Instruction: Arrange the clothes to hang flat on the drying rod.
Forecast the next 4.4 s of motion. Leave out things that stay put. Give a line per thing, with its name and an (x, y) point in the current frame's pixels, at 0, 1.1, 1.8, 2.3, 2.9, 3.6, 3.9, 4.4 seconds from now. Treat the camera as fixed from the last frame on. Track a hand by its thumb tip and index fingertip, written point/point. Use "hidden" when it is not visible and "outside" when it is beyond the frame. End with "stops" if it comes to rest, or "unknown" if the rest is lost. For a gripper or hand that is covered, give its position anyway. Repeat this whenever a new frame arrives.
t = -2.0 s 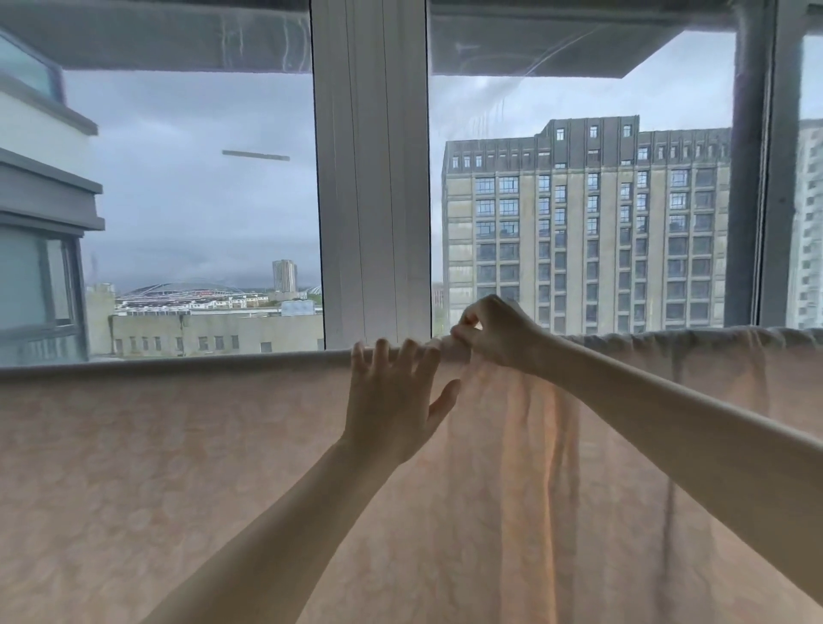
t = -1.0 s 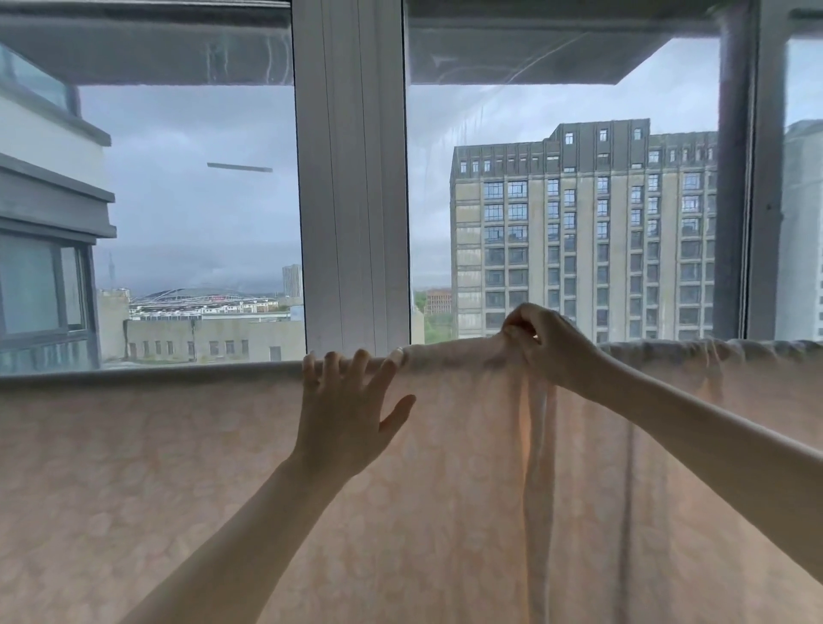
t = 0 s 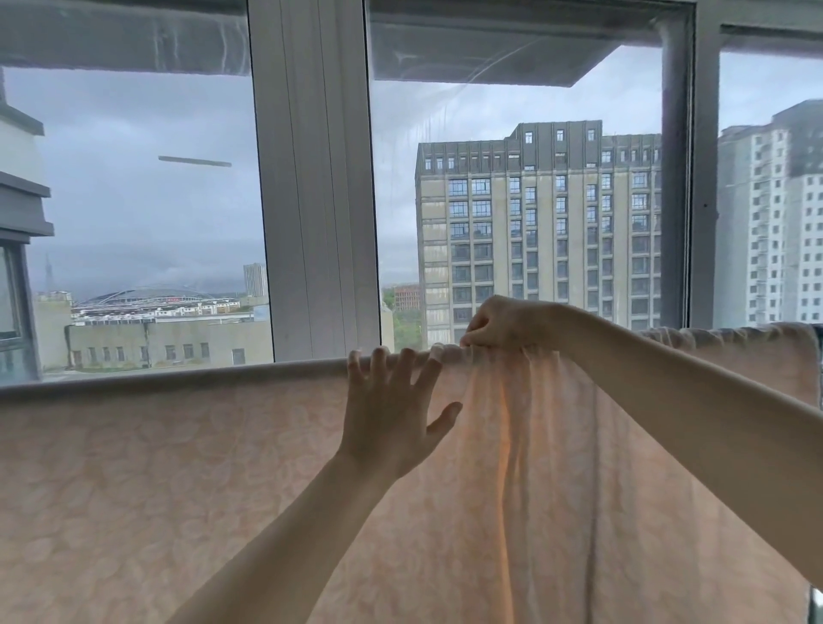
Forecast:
peach leaf-patterned sheet: (418, 491) (462, 496) (478, 493) (512, 480) (543, 473) (540, 463) (545, 466) (574, 476)
left hand: (456, 401)/(430, 357) (503, 394)/(472, 356) (509, 398)/(484, 354) (534, 381)/(500, 352) (544, 375)/(518, 348) (550, 374)/(514, 346) (558, 376)/(521, 342) (605, 376)/(571, 338)
right hand: (458, 340)/(466, 351) (563, 333)/(557, 334) (520, 333)/(524, 342) (538, 322)/(547, 333) (587, 312)/(578, 319) (578, 328)/(572, 329) (619, 305)/(616, 313) (627, 329)/(622, 329)

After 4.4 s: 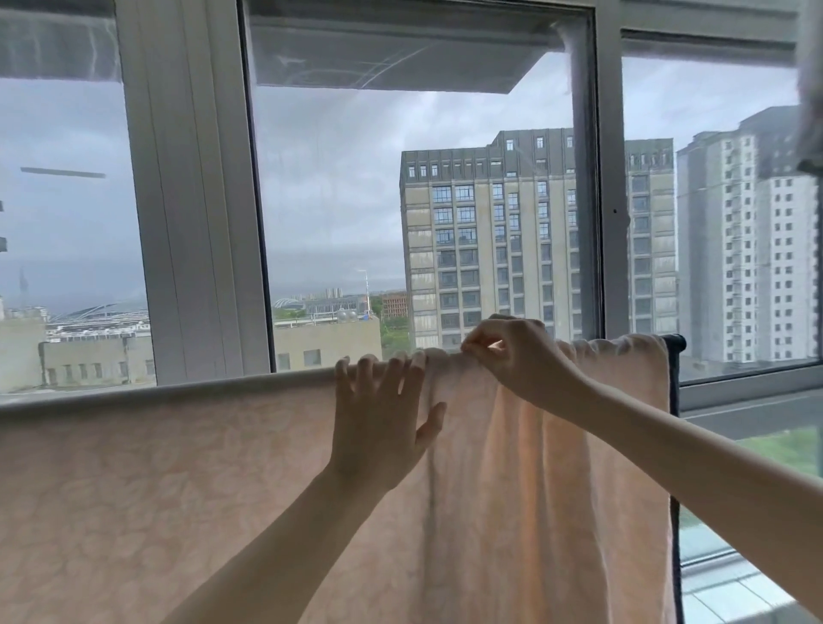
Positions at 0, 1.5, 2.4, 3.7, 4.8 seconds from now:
peach leaf-patterned sheet: (392, 517) (435, 503) (485, 506) (519, 492) (519, 495)
left hand: (438, 401)/(412, 359) (478, 391)/(451, 352) (533, 396)/(508, 354) (548, 386)/(519, 357) (550, 388)/(519, 356)
right hand: (467, 348)/(463, 348) (556, 337)/(551, 330) (533, 339)/(545, 352) (637, 346)/(657, 352) (618, 328)/(606, 339)

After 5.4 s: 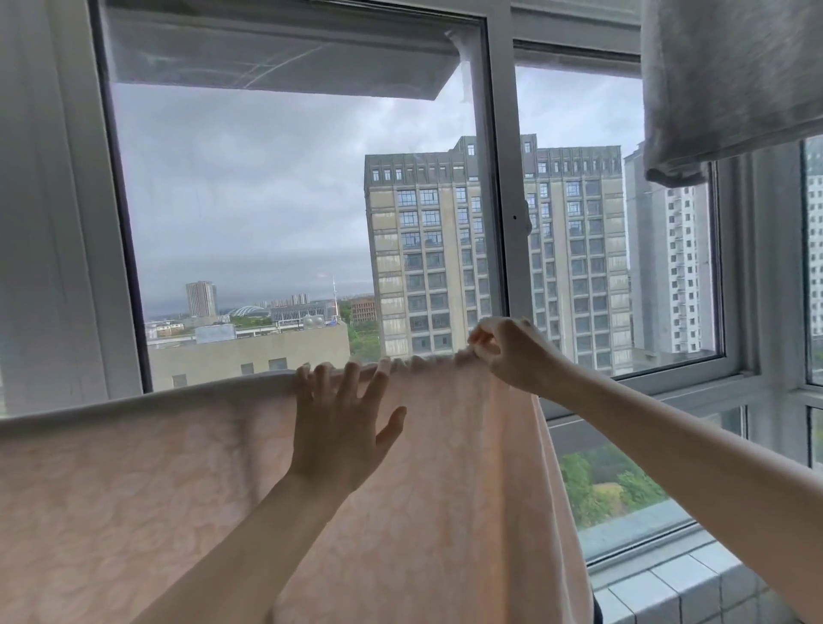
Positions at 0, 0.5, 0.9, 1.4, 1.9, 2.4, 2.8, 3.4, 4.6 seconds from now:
peach leaf-patterned sheet: (358, 521) (363, 520) (326, 466) (300, 484) (316, 482) (426, 511) (414, 507) (412, 465) (384, 486)
left hand: (398, 407)/(376, 369) (402, 403)/(381, 371) (454, 401)/(431, 365) (447, 398)/(429, 362) (456, 391)/(435, 360) (463, 373)/(451, 361) (456, 360)/(448, 361) (435, 309)/(432, 314) (423, 332)/(429, 335)
right hand: (473, 348)/(469, 344) (441, 330)/(442, 332) (463, 339)/(461, 344) (450, 339)/(462, 345) (507, 340)/(509, 349) (540, 295)/(541, 312) (520, 365)/(519, 368) (525, 293)/(515, 298) (516, 322)/(510, 323)

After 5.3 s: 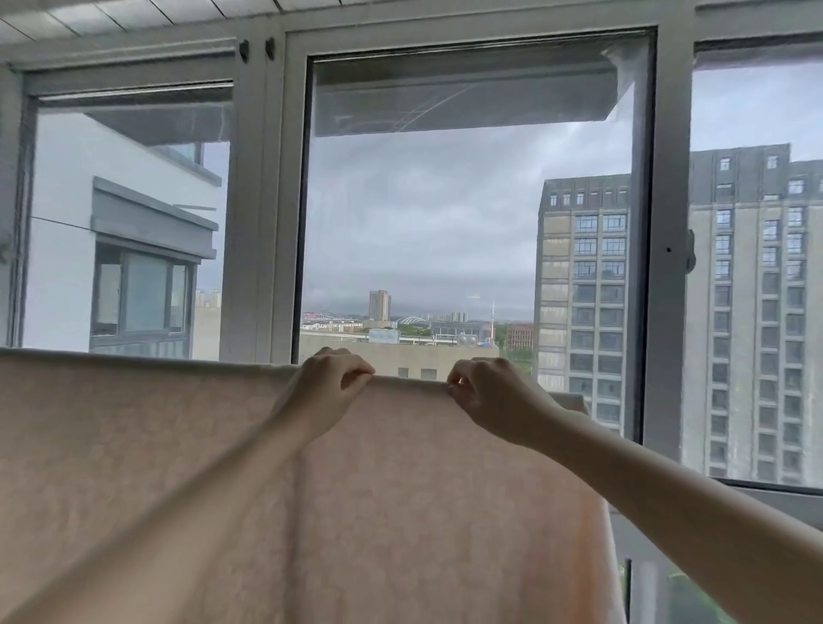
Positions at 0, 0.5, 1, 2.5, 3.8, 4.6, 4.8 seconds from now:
peach leaf-patterned sheet: (328, 502) (281, 491) (282, 478) (271, 542) (287, 555) (294, 554) (297, 546)
left hand: (366, 374)/(374, 374) (250, 365)/(259, 364) (243, 328)/(241, 336) (295, 359)/(299, 373) (288, 409)/(285, 434) (261, 359)/(261, 385) (259, 363)/(261, 385)
right hand: (451, 383)/(453, 388) (348, 367)/(357, 368) (355, 329)/(355, 336) (335, 374)/(326, 360) (334, 407)/(339, 407) (313, 424)/(305, 373) (324, 420)/(312, 372)

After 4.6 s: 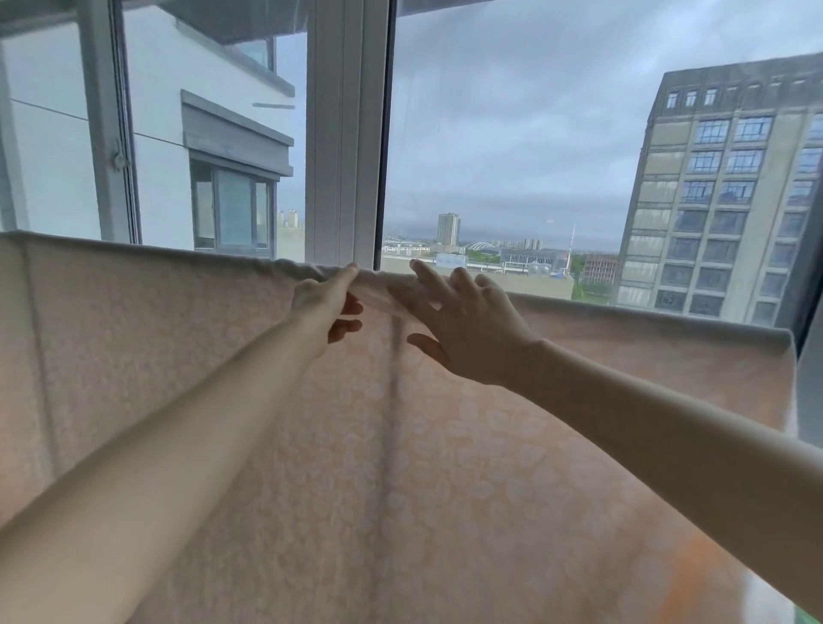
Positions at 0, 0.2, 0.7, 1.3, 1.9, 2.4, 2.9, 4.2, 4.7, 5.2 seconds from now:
peach leaf-patterned sheet: (392, 457) (395, 450) (362, 426) (307, 393) (295, 381) (282, 381) (270, 380) (234, 371) (209, 361) (189, 359)
left hand: (355, 262)/(356, 291) (352, 268)/(356, 290) (336, 291)/(339, 322) (304, 251)/(311, 289) (282, 264)/(293, 303) (266, 252)/(278, 288) (240, 266)/(251, 300) (216, 276)/(223, 303) (211, 237)/(211, 269) (185, 263)/(191, 295)
right hand: (411, 334)/(402, 280) (422, 331)/(409, 280) (381, 325)/(362, 268) (367, 315)/(338, 275) (344, 304)/(323, 255) (332, 308)/(296, 270) (318, 305)/(288, 268) (277, 298)/(241, 263) (274, 298)/(240, 269) (251, 288)/(225, 266)

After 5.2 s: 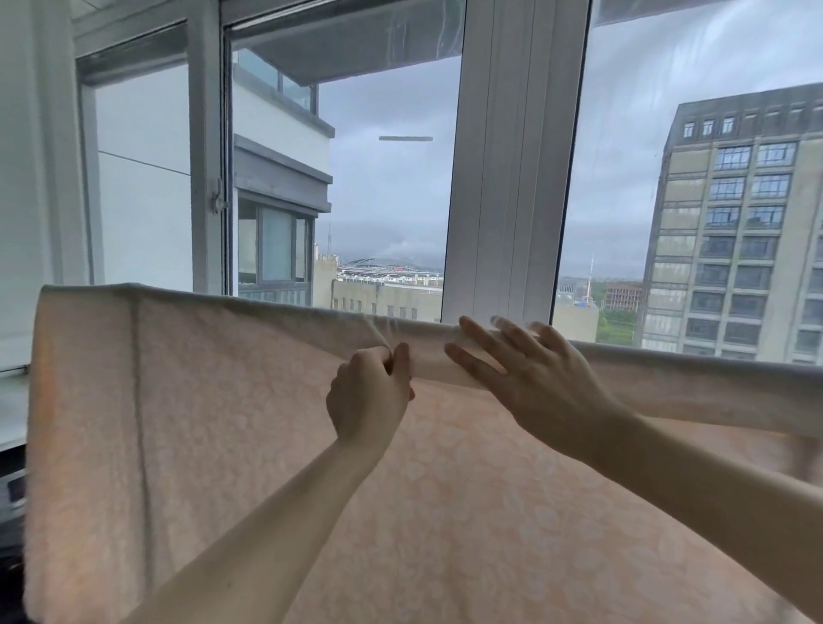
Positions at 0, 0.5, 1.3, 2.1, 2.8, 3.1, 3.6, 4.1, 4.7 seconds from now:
peach leaf-patterned sheet: (424, 482) (397, 464) (366, 460) (361, 438) (311, 433) (306, 432) (304, 437) (294, 434) (288, 424)
left hand: (402, 337)/(408, 381) (381, 344)/(386, 328) (353, 355)/(364, 350) (333, 328)/(343, 311) (323, 342)/(331, 328) (308, 330)/(323, 316) (270, 341)/(297, 317) (271, 344)/(283, 341) (250, 324)/(266, 306)
right hand: (502, 374)/(459, 341) (471, 368)/(432, 334) (436, 360)/(405, 332) (418, 354)/(385, 329) (366, 344)/(352, 318) (376, 349)/(355, 327) (381, 352)/(352, 326) (353, 358)/(321, 322) (340, 352)/(311, 322)

